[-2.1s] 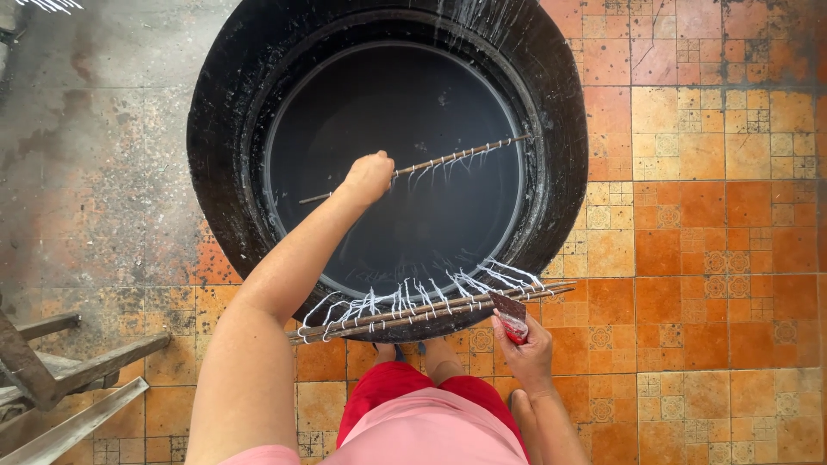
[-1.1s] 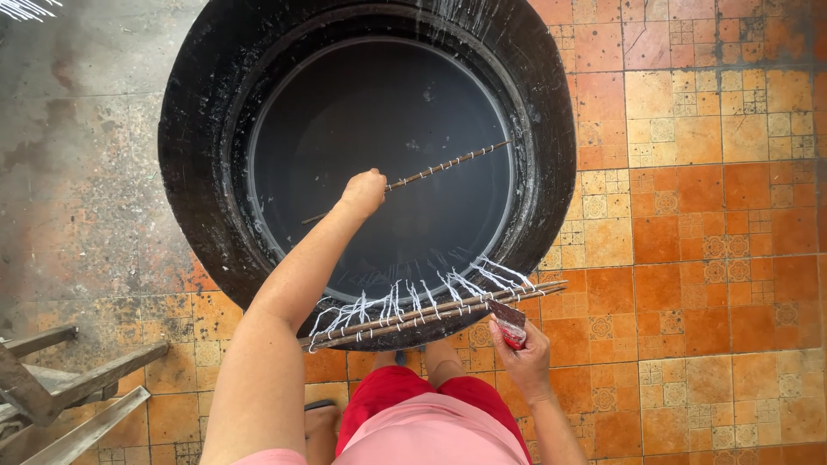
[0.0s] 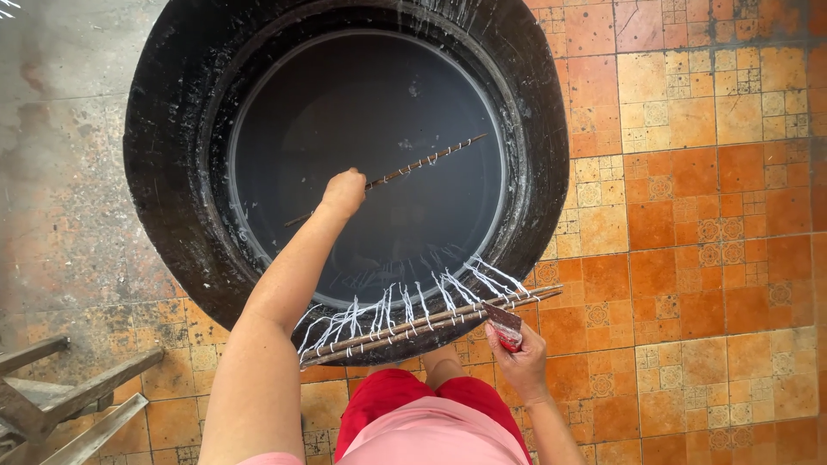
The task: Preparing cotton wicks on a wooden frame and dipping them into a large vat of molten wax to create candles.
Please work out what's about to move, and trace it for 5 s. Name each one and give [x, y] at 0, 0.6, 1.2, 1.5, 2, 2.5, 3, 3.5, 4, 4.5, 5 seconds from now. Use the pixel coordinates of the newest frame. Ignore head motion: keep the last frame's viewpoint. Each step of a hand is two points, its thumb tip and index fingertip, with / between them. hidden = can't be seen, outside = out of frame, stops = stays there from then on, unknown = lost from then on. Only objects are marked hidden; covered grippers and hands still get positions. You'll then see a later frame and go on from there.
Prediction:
wooden stick with white wicks: [388, 178] [385, 178] [334, 208] [331, 231] [339, 249] [331, 263] [328, 266] [323, 268] [327, 272] [322, 239] [302, 239]
metal scraper with red and wooden handle: [508, 335] [529, 342] [446, 172] [403, 212] [422, 217] [418, 234] [427, 237] [421, 235] [422, 220] [582, 234] [434, 257]
left hand: [359, 193]/[357, 191] [356, 192]/[355, 190] [302, 220]/[301, 211] [289, 241]/[290, 234] [291, 268]/[289, 252] [314, 280]/[305, 265] [229, 296]/[224, 273] [219, 301]/[213, 286] [138, 342]/[148, 311] [127, 327]/[131, 316] [104, 342]/[111, 332]
right hand: [487, 331]/[490, 328] [501, 333]/[505, 326] [446, 198]/[446, 173] [402, 227]/[396, 212] [434, 242]/[427, 220] [428, 267]/[426, 240] [440, 266]/[435, 241] [432, 265]/[429, 239] [433, 251]/[430, 223] [555, 247]/[552, 236] [421, 274]/[430, 262]

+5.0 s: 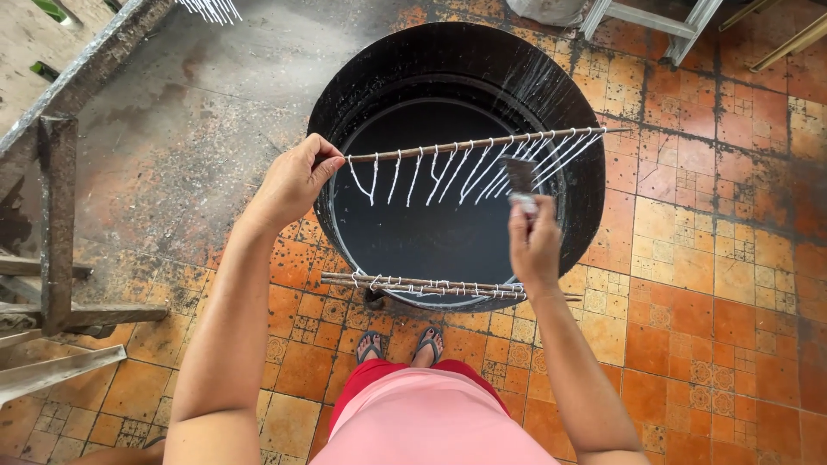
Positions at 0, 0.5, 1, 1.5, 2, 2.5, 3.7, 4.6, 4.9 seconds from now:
wooden stick with white wicks: [472, 143] [471, 141] [487, 100] [496, 100] [496, 92] [486, 94] [502, 107] [493, 121] [498, 106]
metal scraper with red and wooden handle: [523, 201] [449, 209] [448, 216] [498, 170] [476, 219] [418, 197] [560, 150] [596, 132] [667, 139]
left hand: [337, 162]/[335, 163] [339, 166]/[338, 169] [332, 136]/[332, 143] [337, 136]/[337, 144] [335, 133]/[335, 142] [342, 142]/[342, 152] [361, 139]/[360, 145] [358, 149]/[357, 155] [341, 139]/[339, 150]
right hand: [513, 209]/[516, 209] [450, 217]/[458, 218] [447, 223]/[456, 224] [495, 180]/[504, 181] [477, 225]/[486, 227] [416, 208]/[420, 205] [529, 161]/[525, 174] [565, 131]/[565, 108] [631, 129]/[644, 133]

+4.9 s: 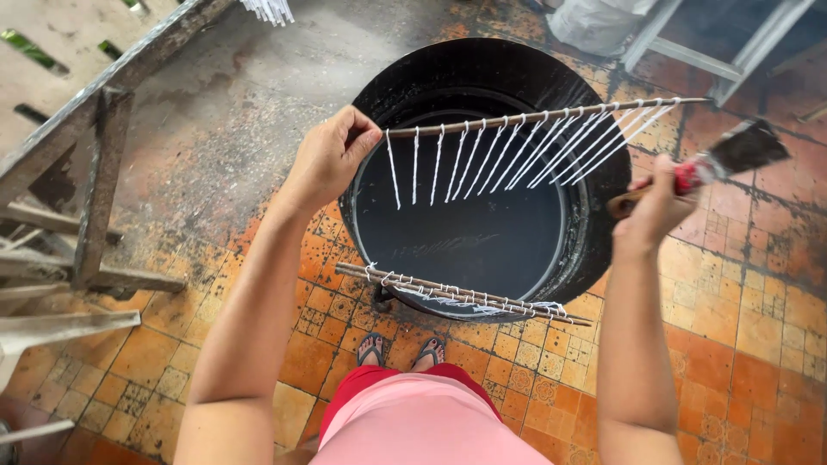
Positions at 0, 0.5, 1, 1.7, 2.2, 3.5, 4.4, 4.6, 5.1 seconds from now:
wooden stick with white wicks: [530, 118] [396, 21] outside outside outside outside stops
metal scraper with red and wooden handle: [698, 172] hidden hidden outside outside outside outside outside [221, 124]
left hand: [375, 132]/[371, 142] [213, 64]/[205, 81] outside outside outside outside outside outside [249, 26]/[265, 35]

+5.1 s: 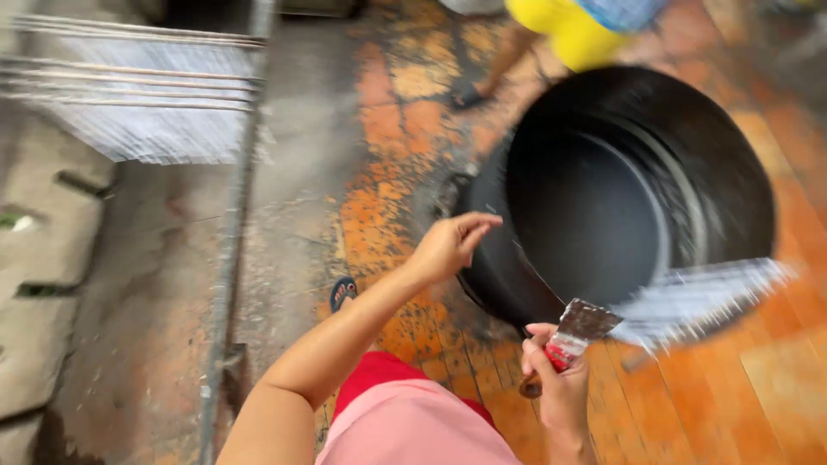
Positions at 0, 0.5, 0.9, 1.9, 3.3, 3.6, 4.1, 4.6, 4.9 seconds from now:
wooden stick with white wicks: [711, 316] [711, 316] [716, 322] [647, 246] [745, 228] [701, 262] [595, 232] [635, 238] [645, 241]
metal scraper with red and wooden handle: [565, 347] [742, 442] [811, 380] [750, 338] [637, 302] [708, 313] [783, 303] [797, 305] [797, 304]
left hand: [486, 227]/[500, 225] [658, 292]/[673, 269] [708, 340]/[690, 330] [618, 249]/[618, 245] [705, 239]/[704, 233] [672, 269]/[667, 260] [570, 241]/[570, 236] [621, 246]/[617, 241] [628, 248]/[623, 243]
right hand: [528, 343]/[528, 332] [702, 419]/[700, 414] [792, 364]/[765, 340] [728, 335]/[724, 314] [653, 308]/[647, 304] [724, 324]/[714, 314] [771, 308]/[767, 305] [781, 310]/[781, 315] [780, 309]/[782, 315]

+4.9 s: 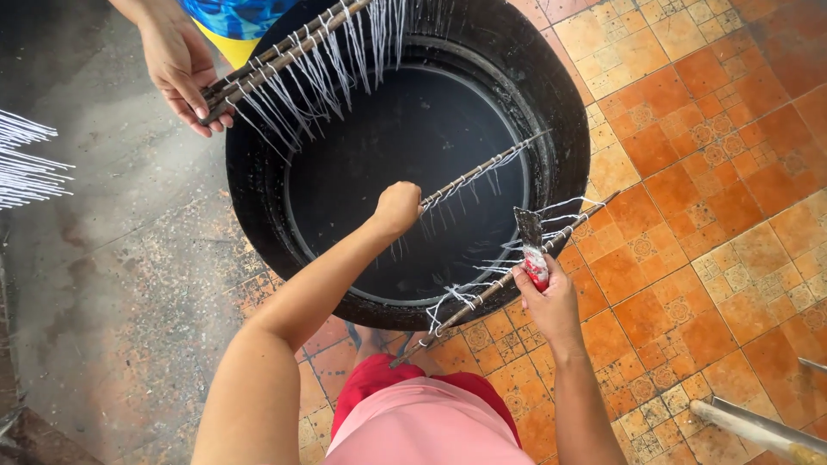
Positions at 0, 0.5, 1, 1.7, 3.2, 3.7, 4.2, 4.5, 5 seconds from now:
wooden stick with white wicks: [437, 196] [442, 196] [434, 194] [436, 192] [438, 191] [439, 194] [439, 196] [436, 187] [432, 175]
metal scraper with red and wooden handle: [534, 261] [553, 264] [556, 271] [553, 266] [564, 270] stops
left hand: [419, 209]/[415, 204] [424, 212]/[420, 208] [417, 207]/[413, 204] [422, 205]/[417, 201] [422, 205]/[419, 203] [421, 209]/[418, 206] [420, 210]/[417, 208] [415, 203]/[412, 200] [412, 192]/[410, 188]
right hand: [514, 271]/[520, 277] [529, 270]/[532, 279] [534, 273]/[535, 285] [530, 268]/[533, 279] [543, 269]/[545, 279] [545, 270]/[546, 280] [539, 271]/[542, 279] stops

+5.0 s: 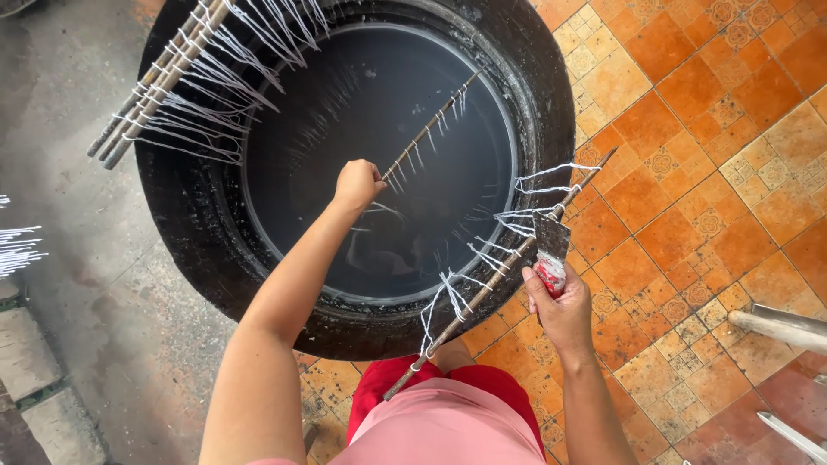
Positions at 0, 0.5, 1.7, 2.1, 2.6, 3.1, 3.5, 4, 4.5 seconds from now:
wooden stick with white wicks: [398, 160] [399, 160] [413, 173] [408, 173] [394, 184] [365, 232] [378, 236] [386, 242] [378, 249]
metal scraper with red and wooden handle: [550, 267] [545, 271] [537, 274] [535, 278] [487, 182] [452, 188] [454, 205] [457, 214] [464, 213]
left hand: [380, 185]/[378, 181] [383, 187]/[379, 184] [399, 196]/[395, 193] [395, 197]/[390, 194] [372, 211]/[366, 203] [325, 274]/[315, 257] [322, 271]/[314, 253] [352, 261]/[348, 244] [246, 310]/[242, 287]
right hand: [525, 272]/[528, 282] [520, 274]/[524, 287] [511, 277]/[516, 287] [510, 282]/[515, 293] [467, 202]/[466, 180] [450, 207]/[442, 188] [451, 224]/[447, 203] [456, 234]/[451, 215] [462, 232]/[456, 214]

